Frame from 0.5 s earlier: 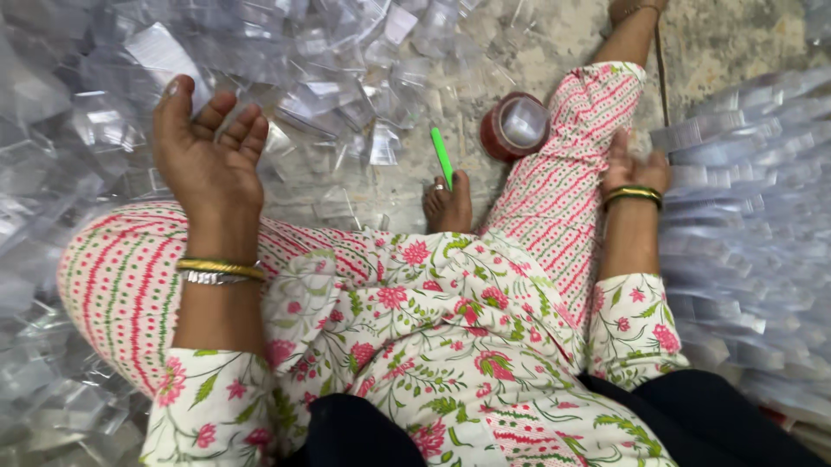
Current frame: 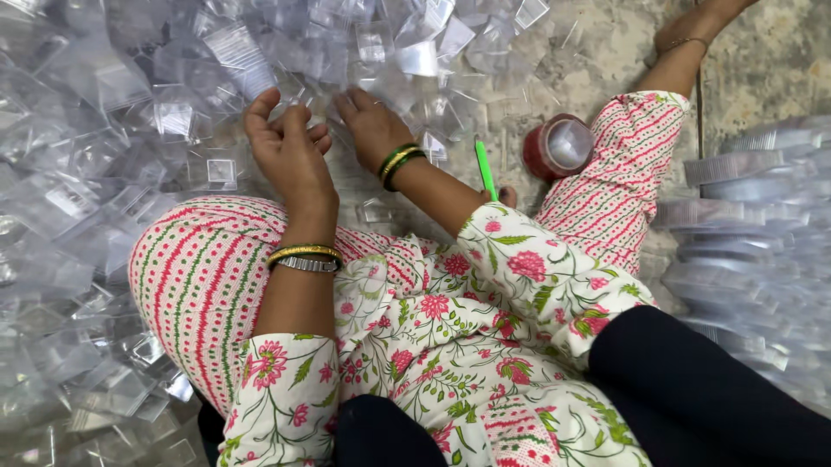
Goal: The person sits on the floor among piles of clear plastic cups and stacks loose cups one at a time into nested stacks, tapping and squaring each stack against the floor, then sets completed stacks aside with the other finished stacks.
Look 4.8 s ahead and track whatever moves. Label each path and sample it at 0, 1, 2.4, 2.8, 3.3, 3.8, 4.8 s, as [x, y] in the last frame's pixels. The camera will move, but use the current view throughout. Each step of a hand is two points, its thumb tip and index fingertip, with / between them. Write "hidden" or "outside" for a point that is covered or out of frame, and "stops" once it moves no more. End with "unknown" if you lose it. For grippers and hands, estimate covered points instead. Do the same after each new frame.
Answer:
stack of nested clear plastic cups: hidden [450, 188] [435, 205] [435, 209] [434, 210] [435, 210] [359, 174]
left hand: [299, 106]/[277, 93] [438, 202]/[446, 159] [442, 225]/[419, 184] [446, 228]/[446, 183] [446, 219]/[426, 185] [441, 221]/[443, 182] [344, 127]/[340, 134]
right hand: [355, 127]/[325, 93] [458, 216]/[491, 168] [467, 201]/[462, 186] [470, 201]/[457, 190] [471, 202]/[455, 191] [474, 202]/[455, 193] [490, 160]/[491, 146]

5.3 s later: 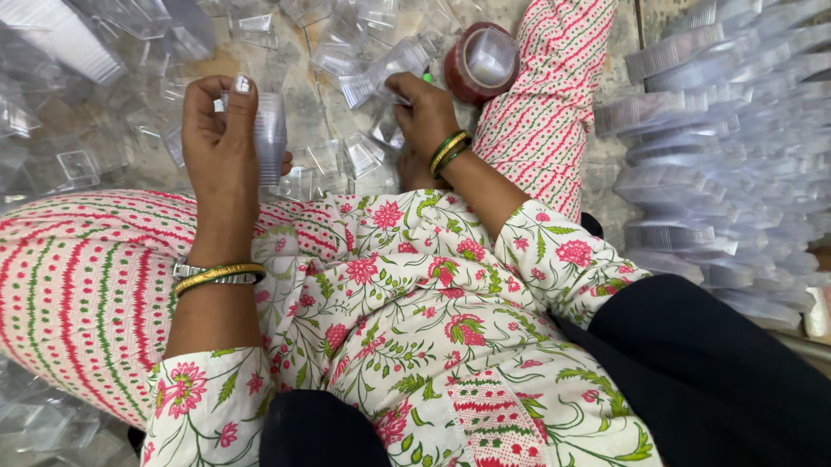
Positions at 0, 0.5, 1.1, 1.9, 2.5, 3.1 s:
stack of nested clear plastic cups: [266, 136] [287, 157] [324, 176] [259, 133] [259, 124] [259, 114]
clear plastic cup: [388, 128] [385, 130] [367, 136] hidden hidden hidden
left hand: [242, 81]/[241, 91] [281, 99]/[280, 110] [341, 157]/[339, 142] [243, 82]/[217, 68] [223, 73]/[207, 69] [229, 59]/[206, 62]
right hand: [397, 105]/[392, 78] [385, 143]/[384, 124] [393, 136]/[374, 112] [389, 141]/[381, 117] [385, 131]/[376, 121] [343, 160]/[332, 135]

